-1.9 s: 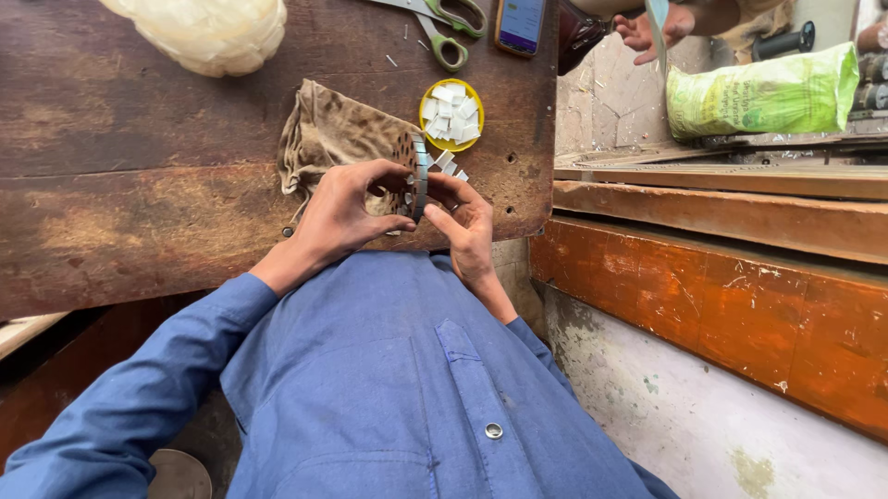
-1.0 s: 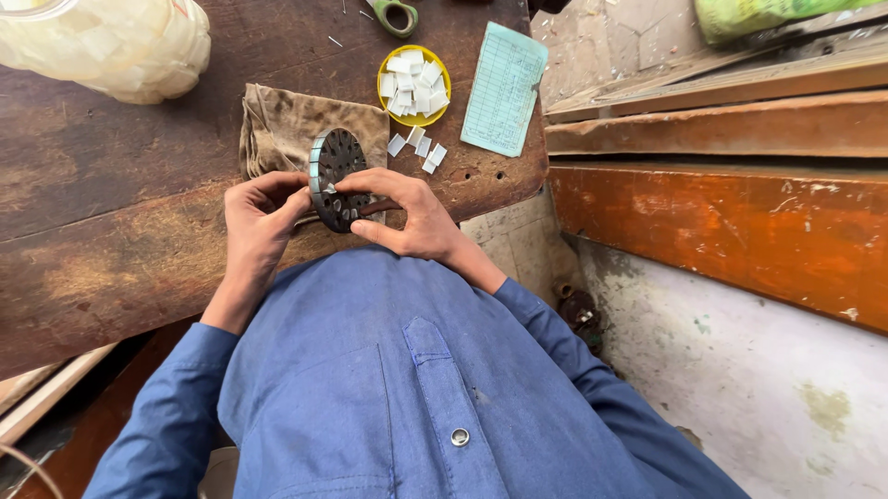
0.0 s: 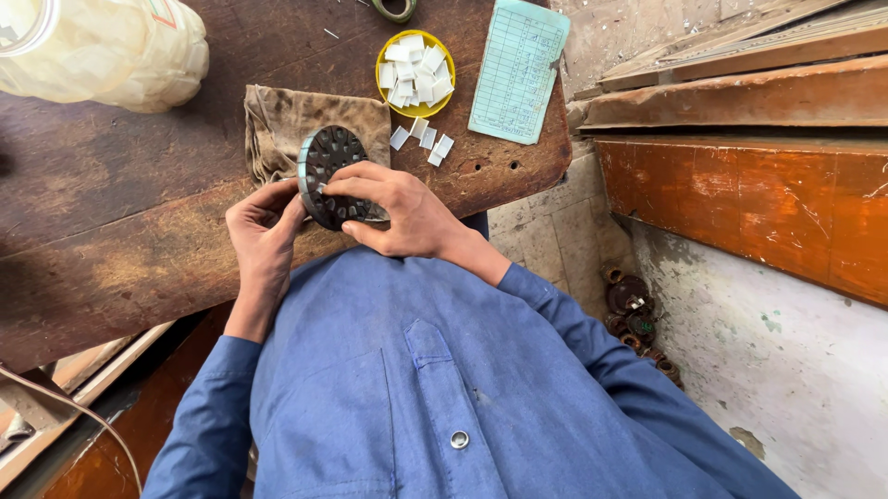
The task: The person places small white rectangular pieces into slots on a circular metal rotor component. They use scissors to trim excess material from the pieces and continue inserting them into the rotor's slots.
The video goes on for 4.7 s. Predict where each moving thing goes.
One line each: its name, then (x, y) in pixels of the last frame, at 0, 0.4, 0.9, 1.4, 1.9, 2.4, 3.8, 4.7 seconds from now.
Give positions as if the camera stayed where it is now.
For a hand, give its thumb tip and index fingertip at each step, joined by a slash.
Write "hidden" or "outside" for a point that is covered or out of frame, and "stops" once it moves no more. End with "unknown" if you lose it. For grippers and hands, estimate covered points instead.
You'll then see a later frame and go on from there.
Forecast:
small white rectangular piece: (320, 189) (318, 181) hidden hidden hidden hidden (141, 229) (141, 229)
left hand: (305, 196)/(306, 180) (292, 188)/(297, 174) (292, 184)/(292, 167) (301, 182)/(302, 165) (321, 190)/(325, 180) (312, 177)/(309, 166) (187, 248)/(205, 254) (210, 235)/(220, 222)
right hand: (351, 230)/(326, 192) (357, 230)/(331, 182) (354, 236)/(308, 175) (344, 239)/(312, 178) (357, 254)/(328, 206) (339, 240)/(325, 177) (332, 245)/(317, 186) (328, 244)/(315, 185)

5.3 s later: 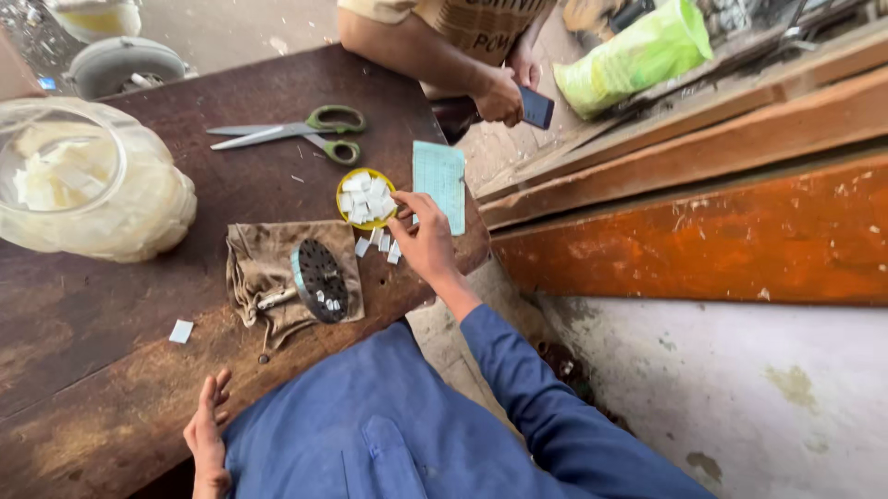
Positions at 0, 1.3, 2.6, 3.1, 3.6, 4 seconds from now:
small white rectangular piece: (384, 243) (337, 338) (347, 290) (327, 274) (324, 279) hidden
left hand: (216, 417)/(215, 368) (310, 334)/(320, 327) (323, 308)/(295, 277) (327, 307)/(308, 270) stops
right hand: (392, 221)/(395, 195) (350, 331)/(343, 327) (353, 297)/(348, 292) (333, 281)/(332, 274) stops

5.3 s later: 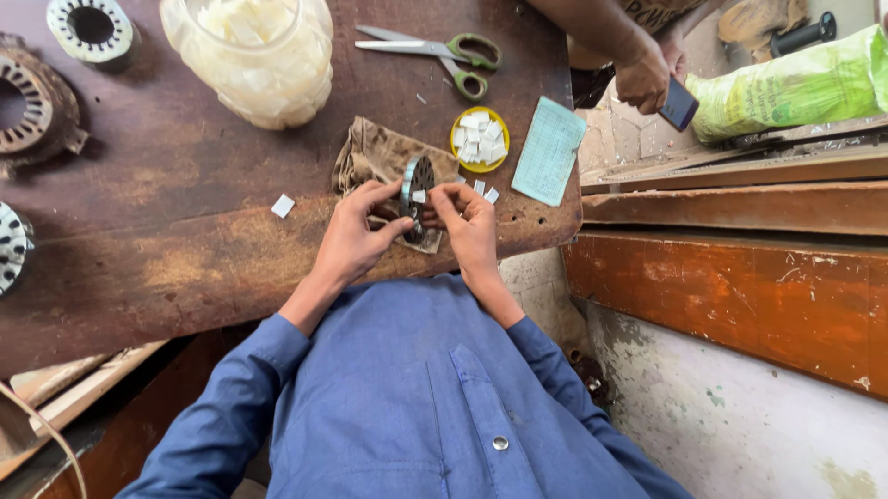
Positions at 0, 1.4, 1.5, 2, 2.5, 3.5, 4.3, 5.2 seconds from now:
slotted circular metal rotor: (416, 197) (418, 200) (418, 200) (416, 202) (414, 200) (451, 206) (446, 208) (440, 214)
left hand: (410, 223)/(403, 183) (412, 231)/(409, 192) (413, 229)/(409, 192) (410, 227)/(403, 197) (408, 229)/(401, 201) (454, 246)/(442, 208) (449, 246)/(439, 207) (433, 215)/(436, 204)
right hand: (436, 195)/(429, 194) (424, 201)/(425, 193) (423, 201)/(424, 193) (427, 203)/(425, 196) (420, 201)/(418, 194) (471, 219)/(472, 212) (466, 221)/(471, 212) (461, 222)/(468, 214)

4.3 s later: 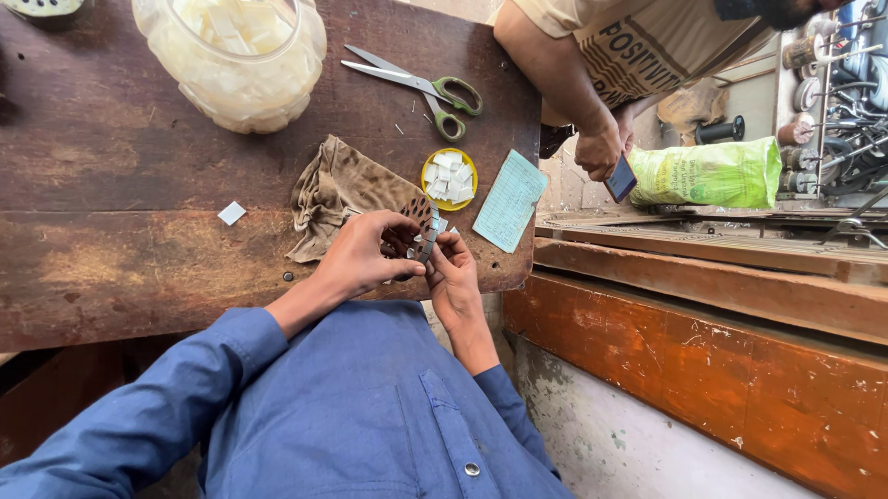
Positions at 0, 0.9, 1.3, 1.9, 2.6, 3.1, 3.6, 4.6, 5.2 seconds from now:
slotted circular metal rotor: (422, 233) (416, 238) (416, 237) (414, 236) (408, 221) (418, 221) (429, 211) stops
small white rectangular piece: (463, 227) (463, 227) (463, 227) (463, 227) (463, 227) (463, 227) (447, 234) (411, 251) (391, 250)
left hand: (421, 271)/(415, 231) (410, 239)/(412, 227) (412, 244)/(410, 230) (408, 239)/(408, 227) (376, 220)/(378, 214) (380, 224)/(378, 214) (320, 236)/(337, 214) (425, 254)/(430, 238) (401, 251)/(400, 244)
right hand: (435, 247)/(441, 239) (430, 248)/(438, 241) (429, 248)/(436, 240) (430, 247)/(436, 238) (394, 238)/(399, 226) (399, 240)/(400, 226) (449, 229)/(459, 220) (448, 248)/(447, 241) (434, 252)/(437, 240)

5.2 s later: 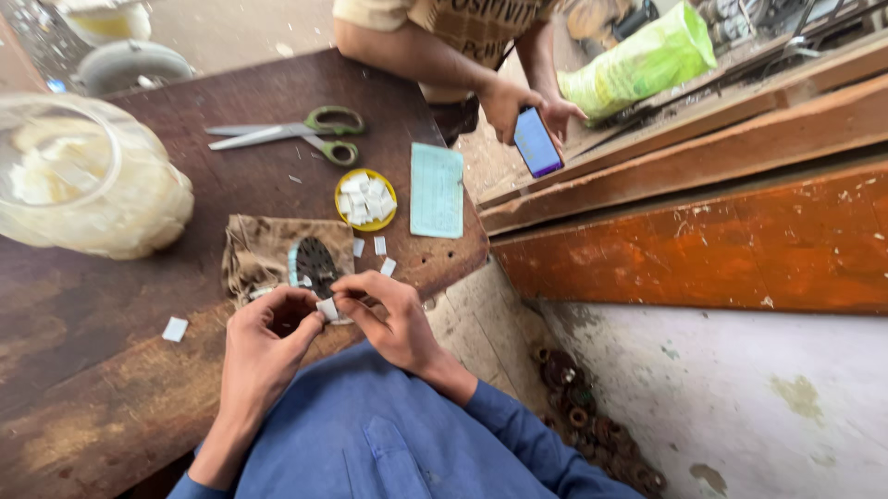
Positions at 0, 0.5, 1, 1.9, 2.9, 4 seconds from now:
slotted circular metal rotor: (312, 270) (312, 270) (312, 270) (310, 279) (316, 278) (304, 292)
small white rectangular piece: (327, 309) (314, 317) (322, 291) (330, 258) (317, 280) (316, 288)
left hand: (317, 315)/(316, 307) (310, 318)/(306, 318) (319, 306)/(320, 295) (310, 286)/(272, 241) (338, 324)/(296, 260) (324, 336)/(290, 266)
right hand: (342, 304)/(339, 292) (335, 328)/(321, 323) (332, 306)/(331, 297) (332, 265)/(332, 256) (321, 287)/(320, 279) (315, 296)/(311, 286)

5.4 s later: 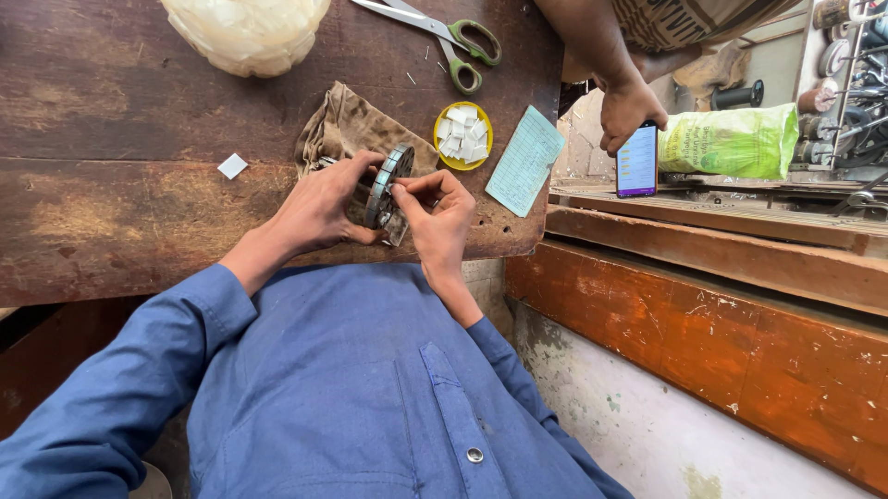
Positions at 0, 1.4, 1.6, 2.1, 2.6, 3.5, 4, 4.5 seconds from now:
slotted circular metal rotor: (388, 187) (427, 190) (430, 189) (428, 187) (423, 186) (418, 184) (413, 189) (412, 188)
small white rectangular piece: (390, 187) hidden hidden hidden hidden (412, 188) (405, 185) (402, 188)
left hand: (378, 238)/(383, 160) (431, 251)/(416, 184) (432, 237)/(412, 192) (426, 228)/(427, 184) (420, 230)/(423, 181) (387, 227)/(392, 183) (382, 213)/(381, 193) (378, 218)/(377, 196)
right hand: (398, 189)/(407, 188) (442, 223)/(459, 205) (434, 220)/(460, 202) (426, 214)/(456, 194) (418, 216)/(453, 192) (406, 228)/(447, 185) (422, 197)/(429, 191) (417, 198)/(425, 193)

